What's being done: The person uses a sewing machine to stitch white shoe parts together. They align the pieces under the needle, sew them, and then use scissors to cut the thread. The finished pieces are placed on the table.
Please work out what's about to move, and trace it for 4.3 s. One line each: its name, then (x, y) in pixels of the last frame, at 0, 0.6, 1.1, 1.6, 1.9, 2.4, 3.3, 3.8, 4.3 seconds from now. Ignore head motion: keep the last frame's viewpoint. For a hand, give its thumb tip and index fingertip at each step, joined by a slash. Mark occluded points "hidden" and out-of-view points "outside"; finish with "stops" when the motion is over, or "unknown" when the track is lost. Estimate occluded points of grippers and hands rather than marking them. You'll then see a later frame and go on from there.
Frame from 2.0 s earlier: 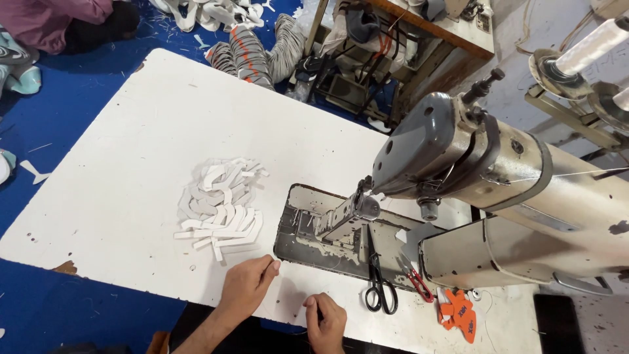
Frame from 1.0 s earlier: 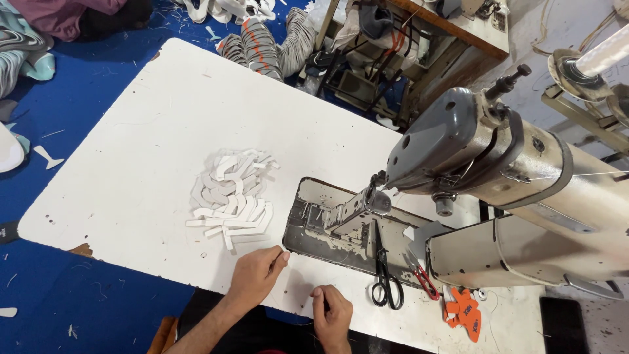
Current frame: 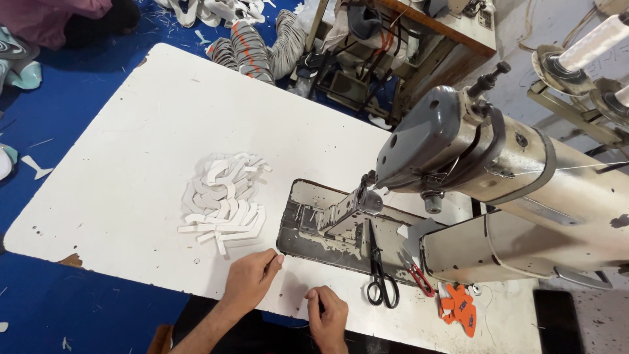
stack of white shoe uppers: hidden hidden hidden hidden hidden hidden (28, 112) (28, 112) (122, 157)
left hand: (281, 257)/(271, 267) (282, 257)/(272, 267) (283, 256)/(271, 264) (283, 257)/(271, 266) (282, 258)/(271, 268) (283, 258)/(272, 267) (283, 262)/(274, 270) (221, 205)/(208, 193) (197, 159)/(177, 116)
right hand: (313, 289)/(310, 295) (314, 289)/(311, 295) (315, 288)/(311, 294) (315, 289)/(311, 296) (313, 290)/(310, 296) (315, 290)/(311, 297) (393, 269)/(383, 249) (337, 277)/(323, 277) (339, 275)/(325, 277)

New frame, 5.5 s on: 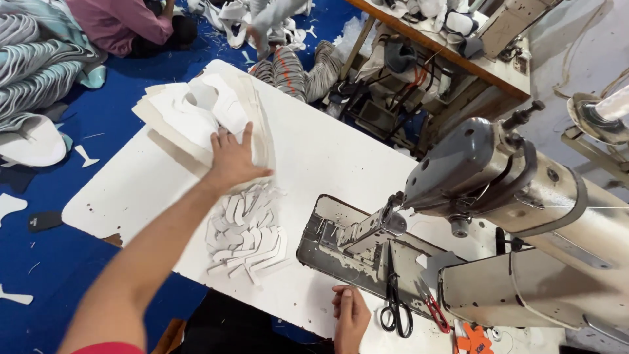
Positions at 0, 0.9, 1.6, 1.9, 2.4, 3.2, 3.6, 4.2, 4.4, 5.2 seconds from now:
stack of white shoe uppers: (206, 123) (207, 162) stops
white shoe upper with cream edge: hidden (177, 135) (172, 122) (257, 209) (346, 278) (333, 277) stops
angled white strip: hidden hidden hidden hidden hidden hidden hidden (303, 274) (314, 275) (323, 275)
pile of white strips: (244, 231) (262, 196) (271, 204) stops
left hand: (266, 173)/(247, 122) (173, 212)/(197, 164) (174, 154)/(148, 116) (227, 234)/(210, 203) (326, 287)/(325, 267) (284, 235)/(282, 229) (282, 224)/(277, 223) (305, 292)/(304, 286) (314, 289)/(313, 281) (318, 286)/(314, 275)
right hand: (344, 290)/(332, 290) (227, 251)/(228, 223) (325, 308)/(324, 295) (322, 315)/(309, 299) (369, 313)/(390, 294) (335, 285)/(337, 272) (330, 289)/(334, 270) (325, 295)/(333, 272) (327, 295)/(331, 273) (316, 302)/(331, 273)

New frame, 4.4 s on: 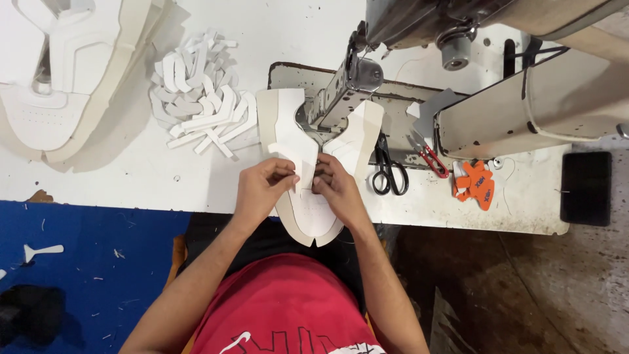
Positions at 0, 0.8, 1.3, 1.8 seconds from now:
angled white strip: (293, 163) (305, 160) (315, 169) (314, 175)
left hand: (296, 178)/(293, 170) (300, 174)/(293, 163) (304, 167)/(300, 157) (297, 169)/(297, 160)
right hand: (315, 181)/(315, 156) (304, 190)/(315, 156) (311, 205)/(324, 168) (308, 213)/(323, 183)

